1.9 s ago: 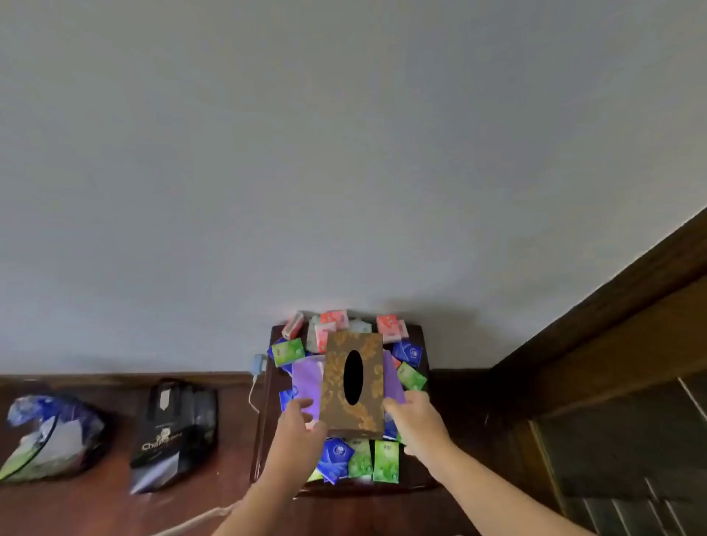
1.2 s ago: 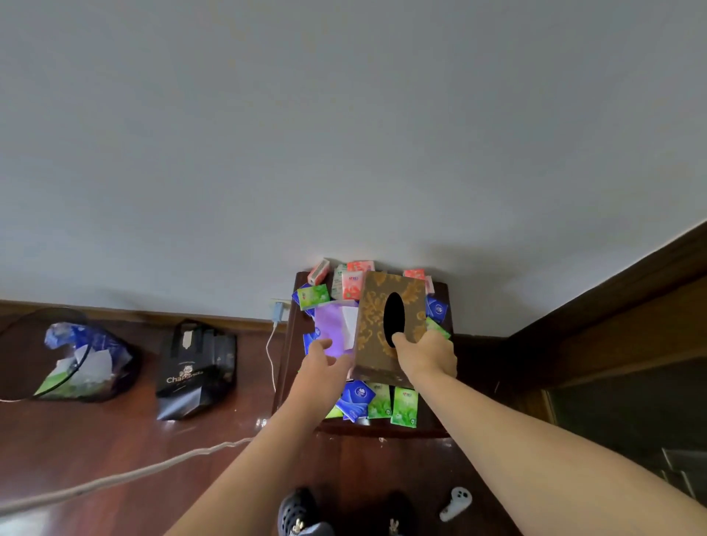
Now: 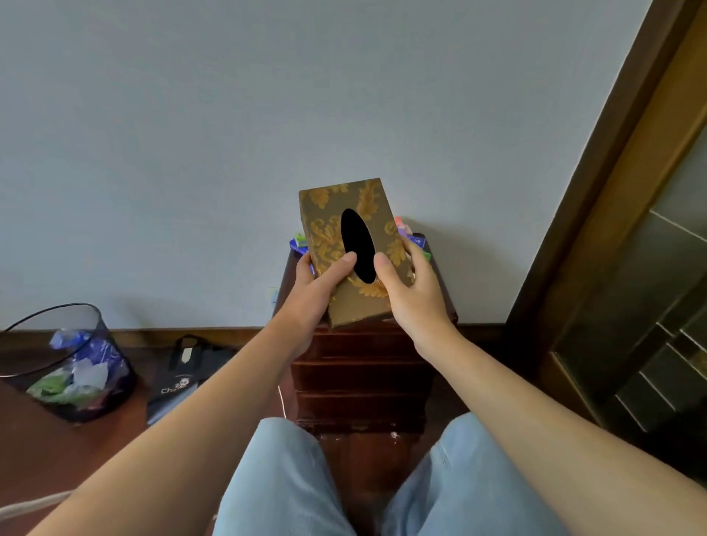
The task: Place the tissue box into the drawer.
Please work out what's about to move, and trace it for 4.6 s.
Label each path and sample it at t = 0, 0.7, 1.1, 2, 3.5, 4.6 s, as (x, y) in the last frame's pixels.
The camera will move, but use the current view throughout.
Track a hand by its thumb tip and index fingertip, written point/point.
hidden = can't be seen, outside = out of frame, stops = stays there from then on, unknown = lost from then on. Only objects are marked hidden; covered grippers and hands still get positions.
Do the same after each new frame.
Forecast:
brown floral tissue box: (353, 250) (376, 242) (390, 256) (357, 275) (336, 402) (329, 385)
left hand: (357, 256)/(328, 246) (379, 249)/(362, 251) (389, 266)/(373, 261) (355, 286)/(336, 279) (326, 394)/(320, 409) (315, 395)/(297, 394)
right hand: (379, 250)/(397, 230) (436, 338)/(439, 348) (419, 357)/(429, 361) (417, 402)/(434, 383) (343, 379)/(341, 394) (332, 385)/(352, 377)

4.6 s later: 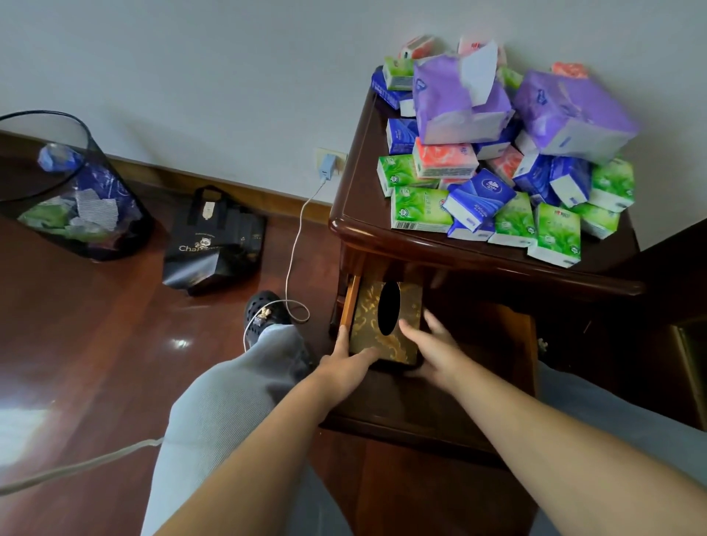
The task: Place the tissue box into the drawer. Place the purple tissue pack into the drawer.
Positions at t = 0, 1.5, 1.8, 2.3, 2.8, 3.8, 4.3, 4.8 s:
brown floral tissue box: (388, 318) (408, 303) stops
purple tissue pack with protruding tissue: (458, 98) (458, 98) (467, 89) (485, 83) (519, 152) (387, 331) (391, 329) (462, 344)
purple tissue pack: (572, 115) (572, 115) (568, 115) (569, 104) (646, 179) (452, 318) (451, 306) (501, 305)
left hand: (377, 346)/(344, 322) (460, 117)/(429, 131) (464, 94)/(398, 121) (457, 92)/(420, 78) (524, 170)/(488, 153) (383, 331)/(364, 319) (387, 343)/(371, 323) (451, 368)/(443, 339)
right hand: (395, 323)/(419, 311) (620, 102)/(624, 117) (577, 107)/(639, 143) (577, 101)/(589, 132) (643, 181)/(621, 169) (447, 331)/(460, 315) (447, 339)/(452, 310) (456, 352)/(442, 356)

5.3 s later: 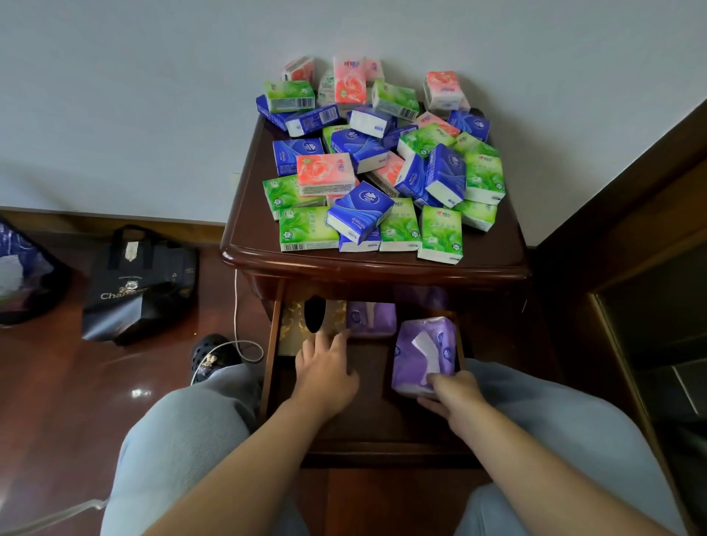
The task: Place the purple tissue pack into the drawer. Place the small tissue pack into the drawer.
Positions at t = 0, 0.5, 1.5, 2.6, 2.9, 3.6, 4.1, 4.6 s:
purple tissue pack with protruding tissue: (424, 356) (419, 337) (417, 321) stops
small blue tissue pack: (359, 211) (359, 211) (359, 211) (417, 201) (421, 197) (336, 409) (293, 416) (286, 416)
small pink tissue pack: (326, 174) (326, 174) (326, 174) (338, 170) (327, 164) (249, 380) (246, 368) (247, 369)
left hand: (354, 369)/(346, 327) (356, 379)/(345, 332) (359, 348)/(350, 340) (339, 184)/(324, 126) (335, 189)/(306, 132) (275, 392)/(254, 358) (256, 376)/(244, 346) (262, 382)/(247, 345)
right hand: (427, 383)/(435, 374) (435, 346)/(429, 348) (405, 337)/(397, 339) (395, 236)/(423, 169) (386, 237)/(428, 163) (334, 399)/(335, 385) (298, 409)/(300, 392) (299, 403)/(301, 387)

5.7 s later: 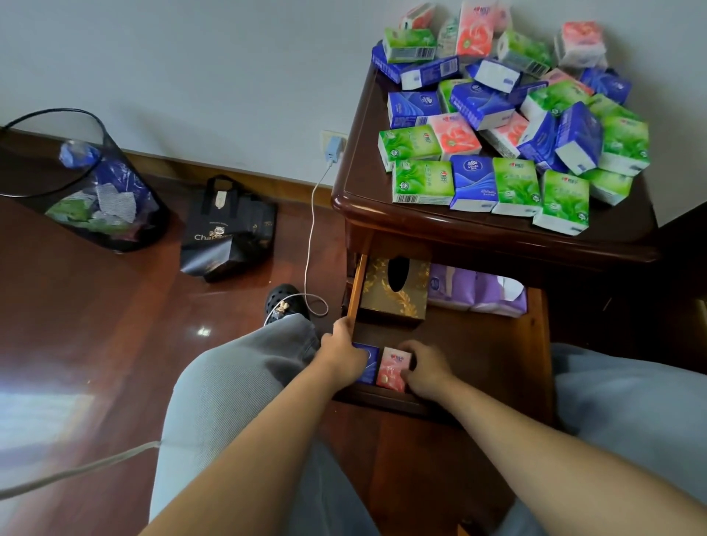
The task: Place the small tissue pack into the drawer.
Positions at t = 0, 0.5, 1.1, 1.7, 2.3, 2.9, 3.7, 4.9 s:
small green tissue pack: (563, 202) (563, 202) (563, 202) (581, 226) (551, 327) (451, 366) (417, 375) (432, 378)
small green tissue pack: (516, 187) (516, 187) (516, 187) (530, 189) (471, 320) (393, 335) (395, 339) (443, 380)
left hand: (358, 354)/(347, 315) (356, 351)/(348, 313) (453, 236)/(456, 200) (523, 222)/(529, 166) (465, 350)/(487, 286) (400, 342)/(384, 310) (391, 326)/(384, 310) (403, 369)/(398, 346)
right hand: (405, 369)/(399, 348) (393, 369)/(389, 340) (523, 243)/(529, 204) (562, 255)/(585, 214) (516, 358)/(545, 305) (448, 360)/(448, 336) (419, 375)/(422, 356) (441, 372)/(429, 349)

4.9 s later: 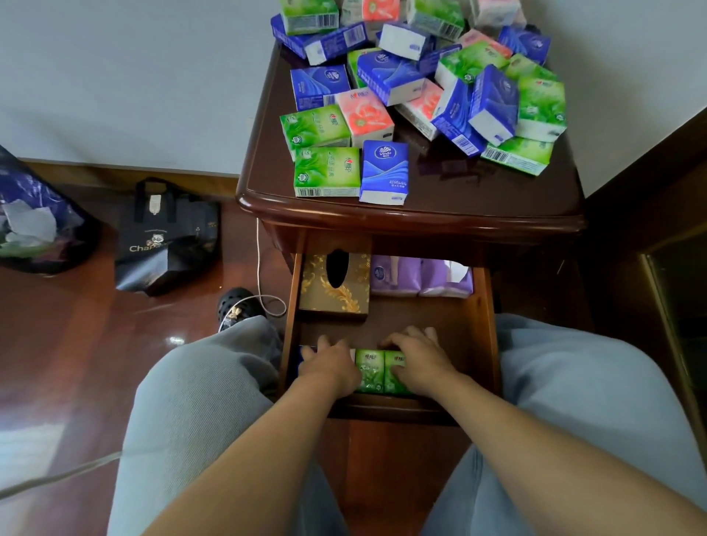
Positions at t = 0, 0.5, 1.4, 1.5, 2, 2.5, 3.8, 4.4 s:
small blue tissue pack: (384, 171) (384, 171) (409, 190) (415, 197) (456, 334) (430, 371) (432, 382) (432, 382)
small green tissue pack: (327, 171) (327, 171) (348, 179) (352, 184) (379, 318) (383, 323) (433, 359) (467, 373)
left hand: (352, 369)/(347, 344) (352, 353)/(353, 333) (354, 209)/(342, 133) (358, 211)/(343, 139) (404, 345)/(373, 296) (383, 337)/(372, 295) (421, 367)/(408, 309) (400, 379)/(402, 346)
right hand: (395, 365)/(381, 342) (388, 348)/(377, 329) (402, 222)/(410, 180) (405, 232)/(416, 172) (436, 374)/(446, 314) (430, 360)/(431, 348) (426, 353)/(419, 326) (468, 350)/(455, 337)

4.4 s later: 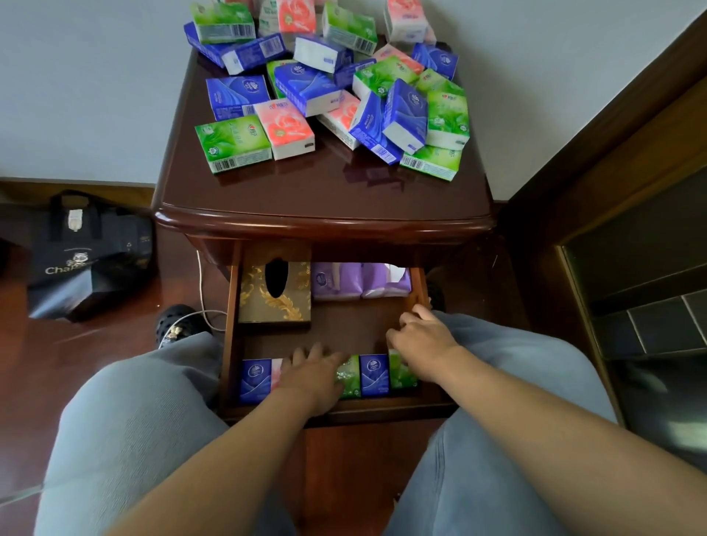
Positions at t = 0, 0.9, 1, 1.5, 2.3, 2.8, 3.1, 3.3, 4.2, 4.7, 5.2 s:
wooden drawer with light interior: (323, 235) (323, 235) (323, 235) (337, 240) (335, 258) (337, 291) (338, 304) (336, 297) (340, 311) stops
small green tissue pack: (402, 370) (404, 389) (404, 391) (404, 391) (404, 391) hidden hidden hidden hidden hidden hidden
small blue tissue pack: (405, 115) (405, 115) (405, 115) (405, 115) (405, 115) (405, 115) (405, 115) (405, 115) (405, 115) (410, 119) (233, 304)
small green tissue pack: (447, 119) (447, 119) (447, 119) (447, 119) (447, 119) (447, 119) (447, 119) (447, 119) (447, 119) (462, 119) (348, 292)
left hand: (345, 382)/(346, 349) (324, 378)/(315, 350) (324, 360)/(307, 337) (265, 222)/(169, 223) (248, 264)/(167, 278) (322, 408)/(291, 365) (329, 454)/(288, 400) (320, 450)/(288, 400) (408, 151)/(396, 60) (423, 144)/(408, 65) (268, 331)/(225, 285)
right hand: (408, 347)/(396, 336) (345, 367)/(346, 347) (344, 345)/(350, 326) (426, 218)/(466, 225) (428, 270)/(467, 277) (360, 398)/(381, 363) (359, 446)/(383, 402) (370, 429)/(382, 405) (434, 157)/(471, 72) (445, 154)/(474, 67) (317, 311)/(338, 254)

